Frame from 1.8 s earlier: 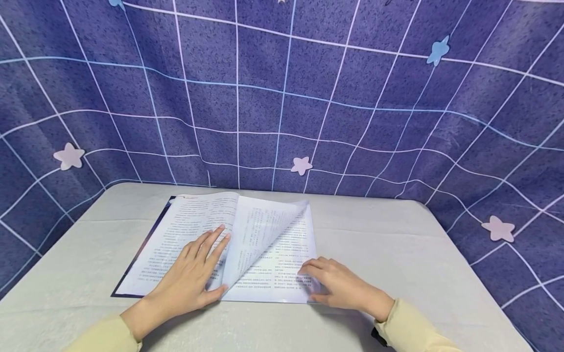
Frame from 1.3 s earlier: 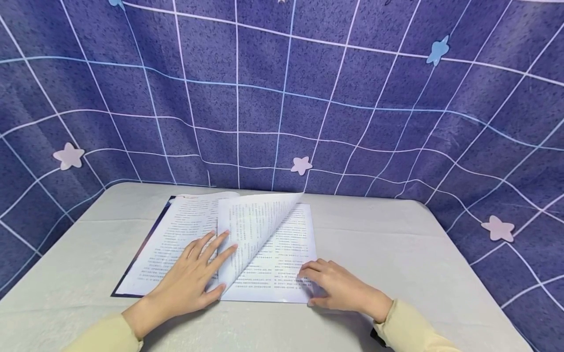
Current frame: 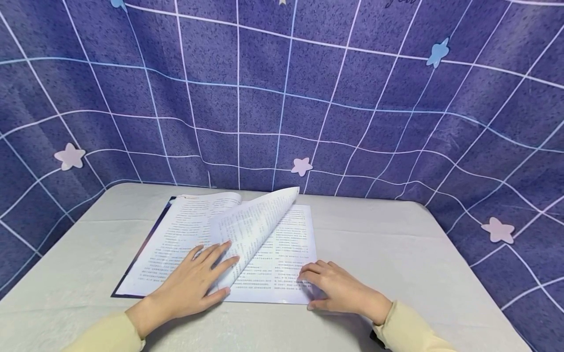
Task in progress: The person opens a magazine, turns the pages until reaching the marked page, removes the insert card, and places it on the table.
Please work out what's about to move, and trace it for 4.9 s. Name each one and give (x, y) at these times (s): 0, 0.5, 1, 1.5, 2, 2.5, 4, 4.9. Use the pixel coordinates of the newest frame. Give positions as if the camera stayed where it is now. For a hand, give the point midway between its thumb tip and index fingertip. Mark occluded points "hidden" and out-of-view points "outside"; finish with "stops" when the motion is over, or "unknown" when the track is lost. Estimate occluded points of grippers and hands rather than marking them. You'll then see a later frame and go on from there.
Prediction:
right hand: (297, 293) (297, 292) (298, 293) (302, 290) (303, 287) (303, 283) (300, 272) (297, 266)

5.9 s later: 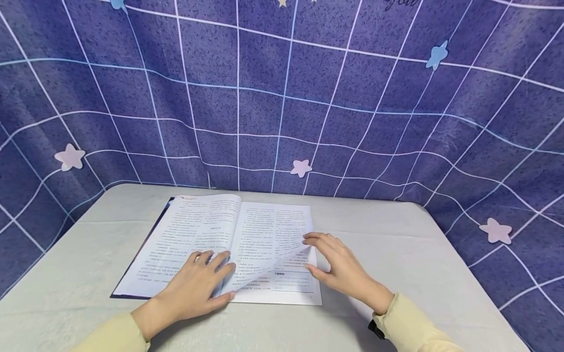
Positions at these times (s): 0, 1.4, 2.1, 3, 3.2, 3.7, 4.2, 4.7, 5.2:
left hand: (229, 279) (223, 266) (223, 266) (227, 274) (227, 275) (225, 274) (228, 277) stops
right hand: (298, 255) (298, 273) (298, 286) (298, 291) (298, 291) (298, 293) (299, 293) (300, 294) (304, 293)

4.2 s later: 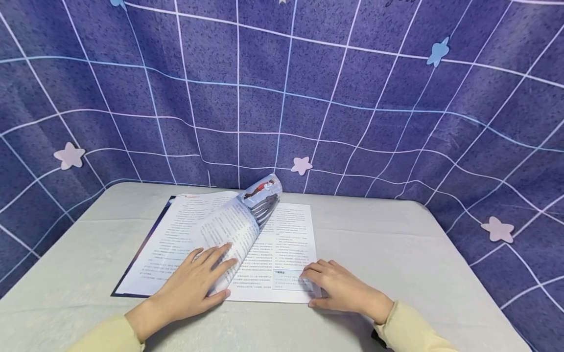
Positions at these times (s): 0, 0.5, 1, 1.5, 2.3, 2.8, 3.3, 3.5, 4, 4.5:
right hand: (298, 291) (299, 292) (304, 290) (305, 290) (306, 290) (305, 289) (305, 287) (305, 285) (305, 281) (303, 275)

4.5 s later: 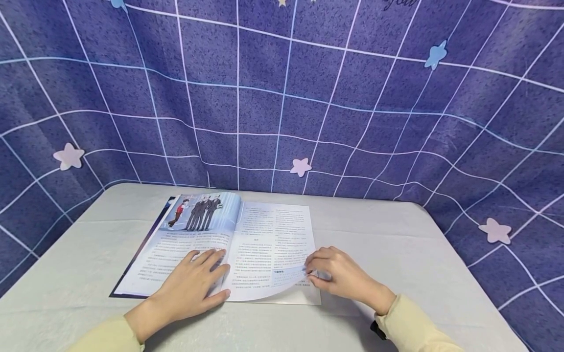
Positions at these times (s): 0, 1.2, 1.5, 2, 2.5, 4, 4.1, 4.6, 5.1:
left hand: (223, 279) (231, 283) (230, 281) (229, 278) (228, 274) (216, 259) (216, 259) (221, 264) (224, 271)
right hand: (302, 276) (297, 263) (297, 262) (299, 254) (302, 248) (299, 251) (299, 250) (299, 247) (298, 242)

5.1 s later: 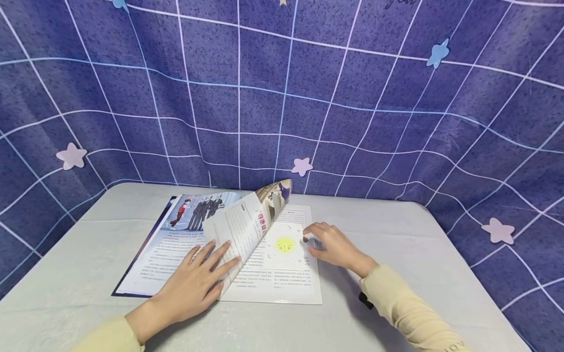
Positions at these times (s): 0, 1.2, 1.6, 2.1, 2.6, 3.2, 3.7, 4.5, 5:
right hand: (300, 241) (295, 232) (293, 232) stops

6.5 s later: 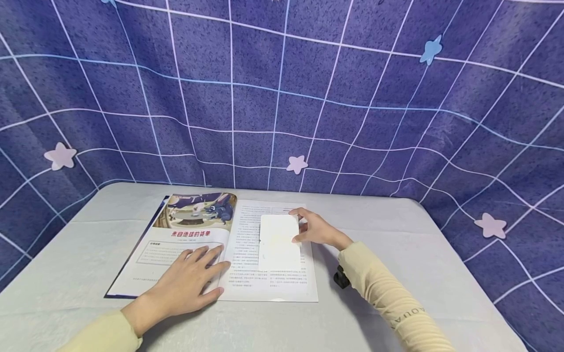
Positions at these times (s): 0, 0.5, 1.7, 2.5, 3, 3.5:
white card with yellow sun: (279, 242) (279, 240) (305, 234) (329, 238) (338, 238) hidden
right hand: (286, 227) (286, 225) (311, 220) (335, 224) (343, 224) unknown

